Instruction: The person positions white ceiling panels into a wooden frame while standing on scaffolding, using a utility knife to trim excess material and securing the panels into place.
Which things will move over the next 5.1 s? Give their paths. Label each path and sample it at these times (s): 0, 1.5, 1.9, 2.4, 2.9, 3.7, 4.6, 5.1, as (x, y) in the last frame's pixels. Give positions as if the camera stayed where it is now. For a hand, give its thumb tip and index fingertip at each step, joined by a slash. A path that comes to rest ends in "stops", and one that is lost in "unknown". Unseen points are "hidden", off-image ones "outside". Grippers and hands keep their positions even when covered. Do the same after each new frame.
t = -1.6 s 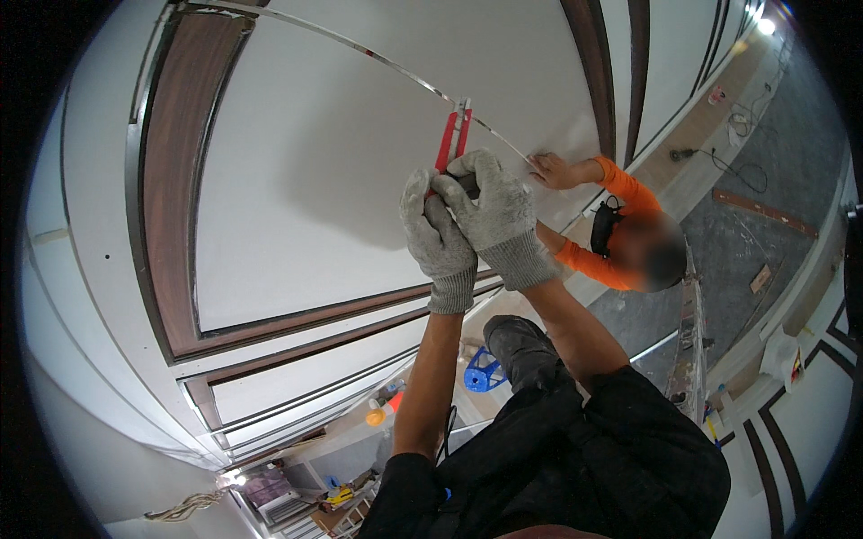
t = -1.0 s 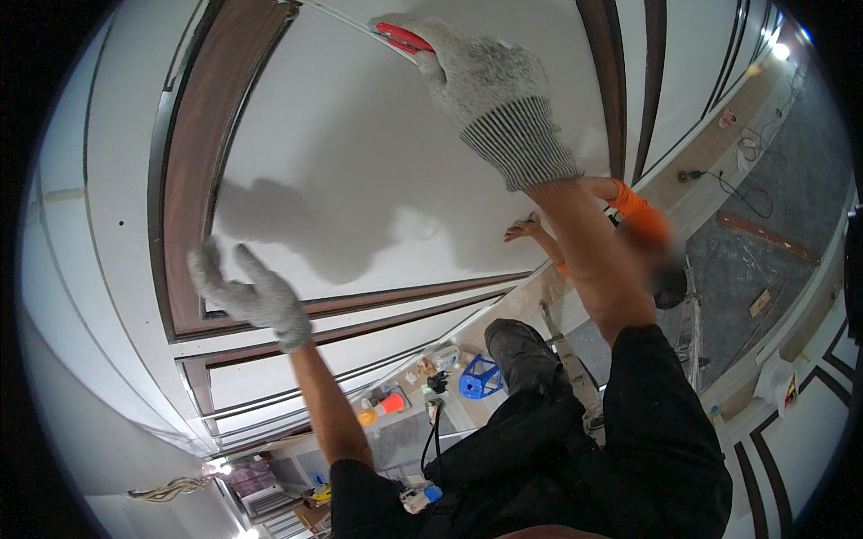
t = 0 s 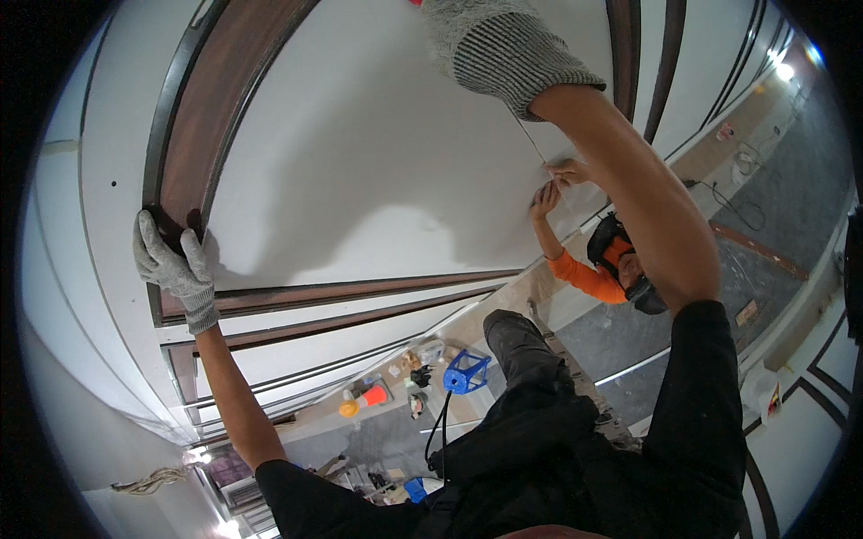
red utility knife: (417, 3) outside outside outside outside outside (440, 19) (418, 28)
left hand: (186, 227)/(144, 212) (176, 149)/(116, 155) (216, 68)/(150, 57) (239, 19)/(174, 1) (225, 20)/(160, 3) (214, 132)/(141, 138) (248, 266)/(218, 275) (249, 260)/(210, 280)
right hand: (446, 24)/(456, 15) (401, 3)/outside (396, 8)/outside (403, 10)/(413, 2) outside (416, 10)/outside (418, 40)/(433, 17) (392, 46)/(410, 4)

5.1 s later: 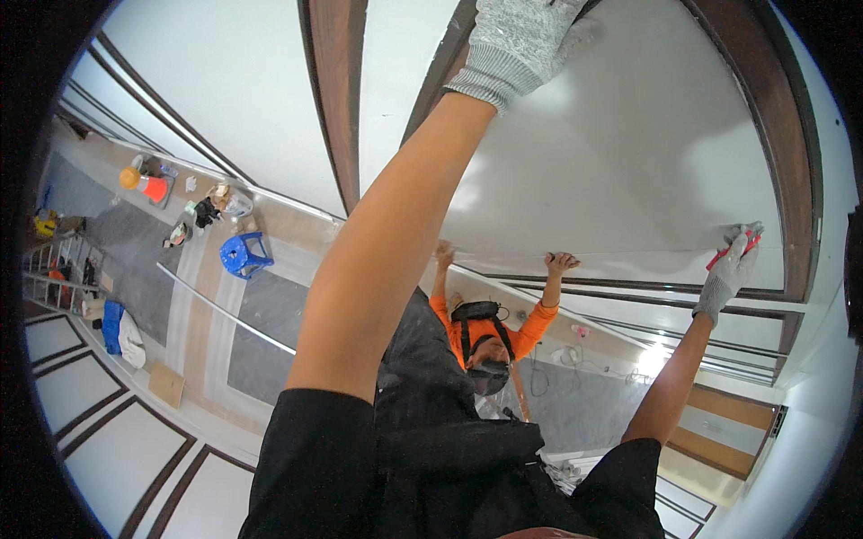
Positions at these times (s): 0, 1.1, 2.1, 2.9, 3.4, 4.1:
red utility knife: (746, 243) (731, 274) (584, 429) (550, 437) (559, 436) (563, 431)
left hand: (592, 26)/outside (619, 41)/outside (578, 23)/outside unknown
right hand: (746, 235)/(751, 232) (740, 264)/(745, 254) (583, 433)/(580, 416) (555, 451)/(547, 441) (560, 452)/(557, 442) (565, 442)/(560, 435)

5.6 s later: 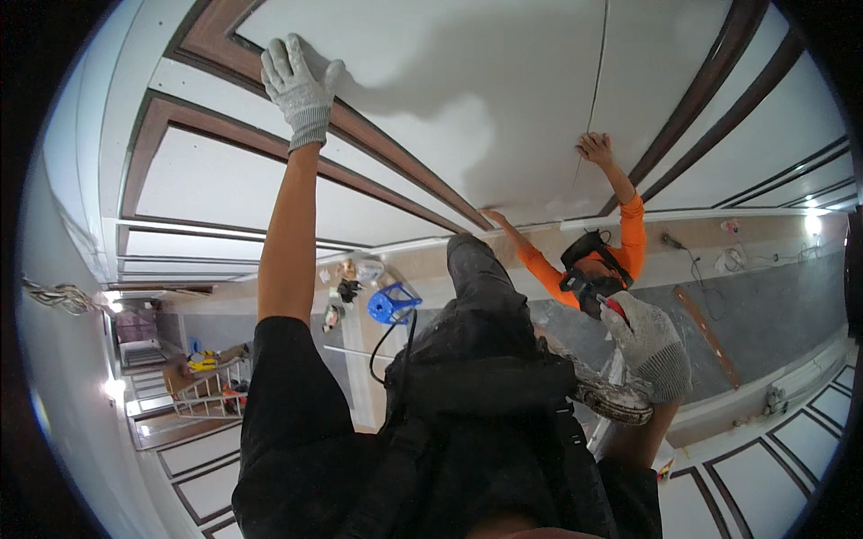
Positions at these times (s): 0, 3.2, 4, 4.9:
red utility knife: (615, 309) (630, 322) (512, 305) (578, 300)
right hand: (610, 314)/(617, 306) (619, 327)/(626, 322) (506, 312)/(520, 297) (570, 306)/(582, 299)

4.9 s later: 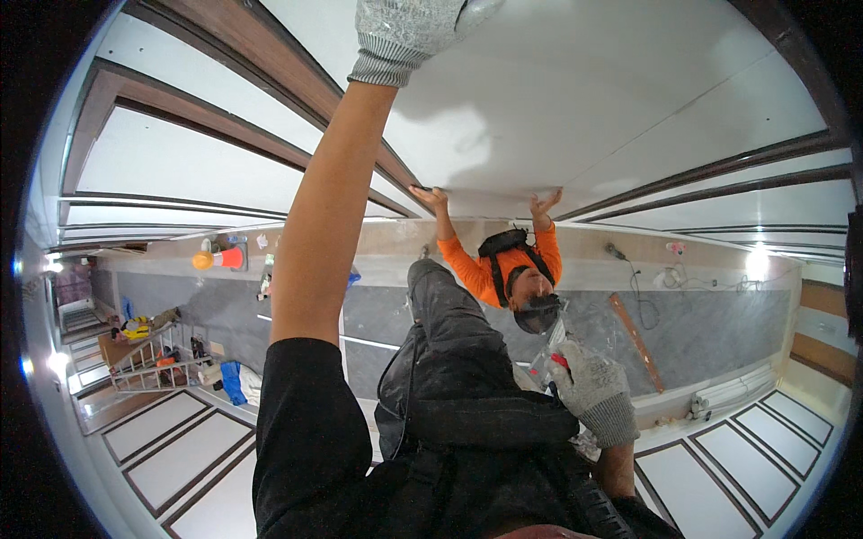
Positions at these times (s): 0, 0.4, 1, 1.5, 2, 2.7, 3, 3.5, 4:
red utility knife: (560, 360) (555, 361) (547, 362) (543, 362) (539, 358) (544, 350) (551, 357) (565, 339) (568, 362)
left hand: outside outside outside outside outside outside (454, 9)/outside outside (459, 12)/outside
right hand: (553, 366)/(563, 357) (548, 366)/(559, 355) (544, 370)/(555, 361) (541, 371)/(554, 364) (538, 368)/(552, 363) (542, 363)/(555, 357) (550, 371)/(556, 360) (556, 353)/(569, 337) (564, 361)/(574, 348)

